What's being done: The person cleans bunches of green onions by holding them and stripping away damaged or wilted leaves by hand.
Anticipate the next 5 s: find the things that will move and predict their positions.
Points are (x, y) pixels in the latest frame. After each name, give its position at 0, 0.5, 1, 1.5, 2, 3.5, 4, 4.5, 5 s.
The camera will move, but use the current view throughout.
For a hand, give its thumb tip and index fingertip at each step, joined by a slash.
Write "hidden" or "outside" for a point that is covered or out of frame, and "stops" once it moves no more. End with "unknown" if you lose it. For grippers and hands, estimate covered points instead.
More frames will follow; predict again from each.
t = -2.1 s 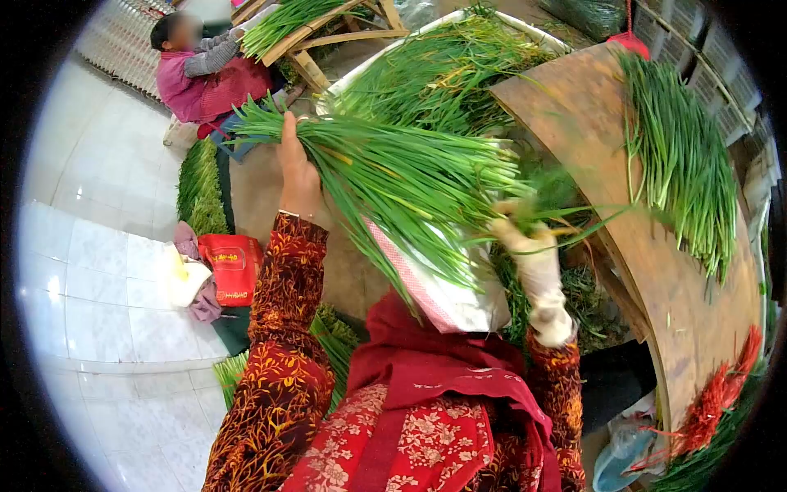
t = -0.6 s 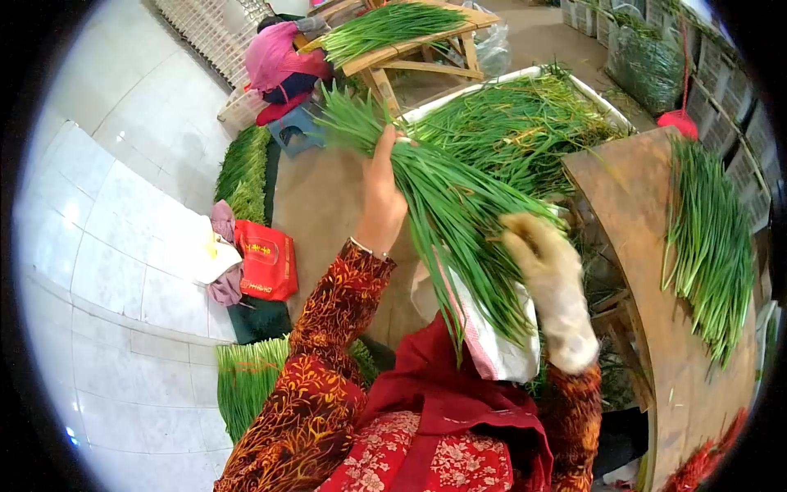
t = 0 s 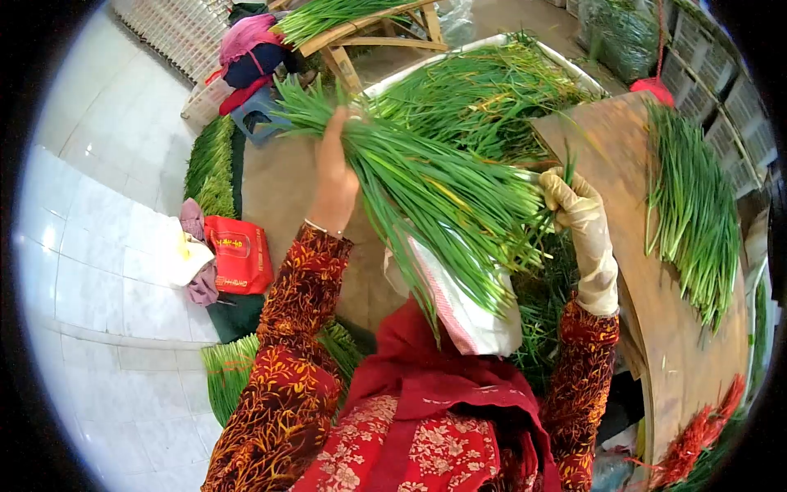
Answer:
bunch of green onions: (424, 184) (419, 185) (417, 184) (438, 193) (445, 200) (444, 198) (438, 192) stops
handful of loose green onion stalks and leaves: hidden hidden hidden hidden hidden hidden hidden (584, 259) (548, 327)
left hand: (342, 112)/(349, 112) (343, 114)/(348, 119) (344, 120)/(346, 111) (364, 149)/(353, 115) (343, 122)/(358, 124) (340, 126)/(349, 133) (339, 124)/(350, 131) (337, 128)/(349, 133) (331, 118)/(343, 126)
right hand: (546, 180)/(540, 182) (491, 203)/(496, 193) (472, 218)/(480, 205) (526, 243)/(511, 223) (528, 326)/(515, 325) (573, 285)/(561, 282) (511, 252)/(522, 242) (576, 274)/(562, 274) (569, 340)/(561, 350)

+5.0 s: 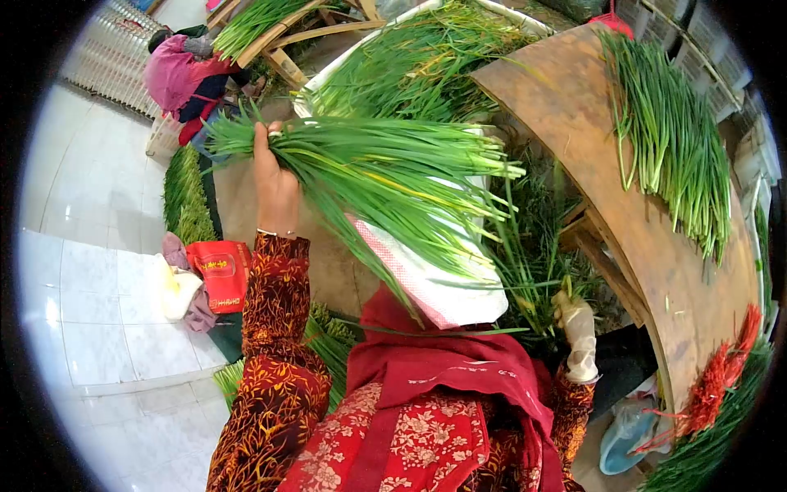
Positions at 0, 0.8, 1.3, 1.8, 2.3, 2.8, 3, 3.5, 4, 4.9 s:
bunch of green onions: (375, 166) (422, 49) (424, 48) outside hidden (692, 119) (659, 128) (664, 140) (664, 140) hidden
handful of loose green onion stalks and leaves: (535, 283) (528, 186) (569, 235) (532, 265) (537, 277) (540, 264) (537, 269) (558, 275) (599, 285) (596, 239)
right hand: (560, 293)/(554, 305) (486, 197)/(498, 169) (553, 250)/(549, 249) (549, 300)/(558, 301) (545, 308)/(550, 308) (546, 299)/(547, 302) (547, 293)/(549, 296) (562, 289)/(555, 283) (655, 241)/(636, 257) (673, 241)/(680, 209)

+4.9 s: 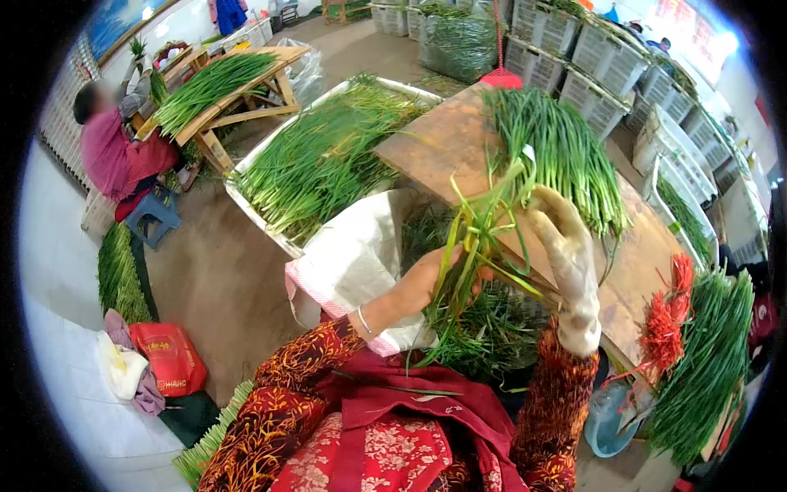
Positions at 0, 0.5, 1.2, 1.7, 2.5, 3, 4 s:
handful of loose green onion stalks and leaves: (480, 240) (496, 244) (443, 209) (461, 178) (503, 237) (407, 143) hidden
pile of green onion leaf scraps: (480, 307) (480, 307) (480, 307) (480, 307) (480, 307) (480, 307) (453, 305)
left hand: (456, 244)/(483, 253) (497, 221)/(500, 187) (420, 161)/(428, 151) (453, 131)/(463, 122) (512, 212)/(513, 201) (389, 89)/(390, 84) (478, 221)/(485, 206)
right hand: (535, 215)/(539, 196) (515, 213)/(509, 210) (485, 296)/(482, 279) (449, 253)/(439, 245) (529, 230)/(525, 243) (527, 319)/(518, 318) (478, 308)/(488, 304)

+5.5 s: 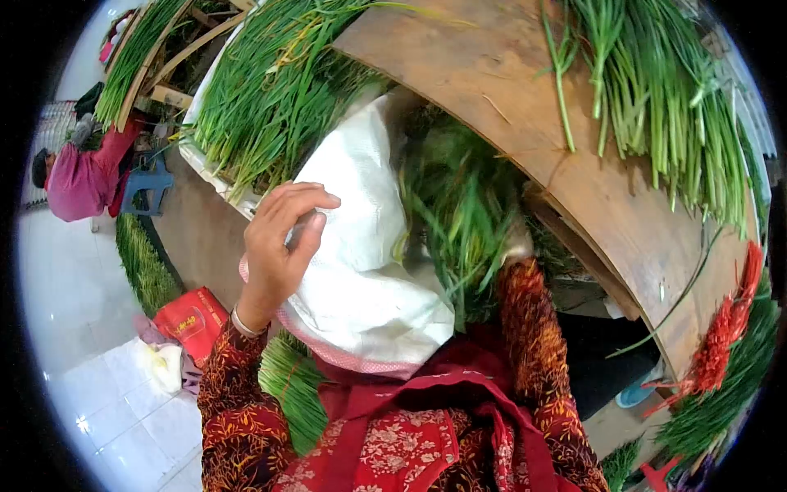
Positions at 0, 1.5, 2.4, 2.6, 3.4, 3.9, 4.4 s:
pile of green onion leaf scraps: (461, 209) (468, 210) (455, 183) (454, 175) (439, 141) stops
left hand: (319, 216)/(328, 202) (307, 219)/(322, 212) (309, 220)/(319, 211) (308, 219)/(319, 208) (237, 155)/(206, 138) (220, 121)/(192, 118) (220, 112)/(201, 122)
right hand: (508, 188)/(491, 190) (468, 249)/(460, 248) (439, 252)/(474, 240) (434, 244)/(460, 231) (465, 233)/(470, 220) (484, 240)/(484, 236) (476, 251)/(474, 248)

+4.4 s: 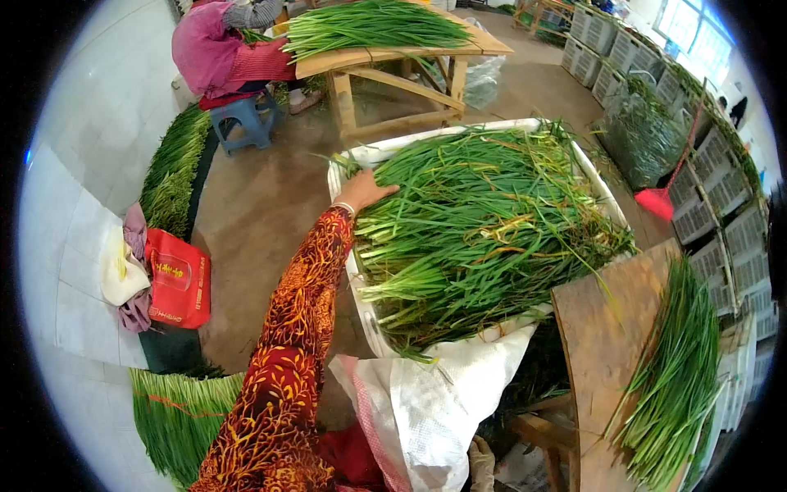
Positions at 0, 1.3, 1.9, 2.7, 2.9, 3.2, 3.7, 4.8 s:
bunch of green onions with yellowed leaves: (449, 166) (447, 168) (454, 163) (463, 160) (493, 183) (483, 244) (487, 246) (569, 437)
left hand: (397, 189)/(366, 168) (405, 199)/(379, 190) (405, 201)/(383, 177) (399, 185)/(382, 144) (426, 228)/(400, 164) (473, 323)/(469, 261) (436, 263)/(443, 279) (521, 491)/(527, 467)
right hand: (471, 440)/(468, 435) (460, 440)/(459, 436) (467, 439)/(465, 436) (533, 420)/(523, 403) (534, 304)/(492, 281) (513, 283)/(468, 253) (516, 290)/(485, 275) outside/(515, 475)

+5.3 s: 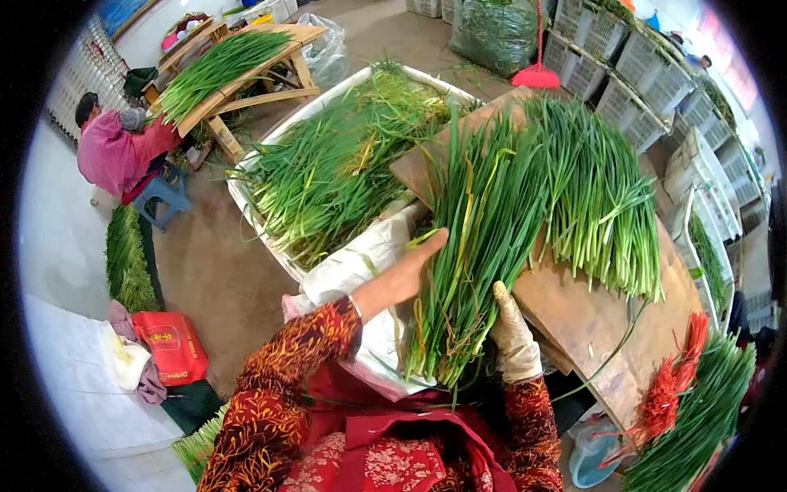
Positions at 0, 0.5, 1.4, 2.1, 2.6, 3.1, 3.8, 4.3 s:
bunch of green onions with yellowed leaves: (473, 240) (438, 240) (525, 59) (470, 79) (311, 92) (366, 75) (357, 77) (362, 165)
left hand: (443, 233)/(460, 242) (437, 277)/(446, 250) (527, 50)/(508, 36) outside unknown
right hand: (500, 285)/(481, 277) (435, 329)/(430, 294) (546, 70)/(522, 62) (568, 95)/(607, 22) (421, 301)/(417, 297) (495, 315)/(542, 247) (505, 266)/(513, 223) (445, 309)/(443, 297)

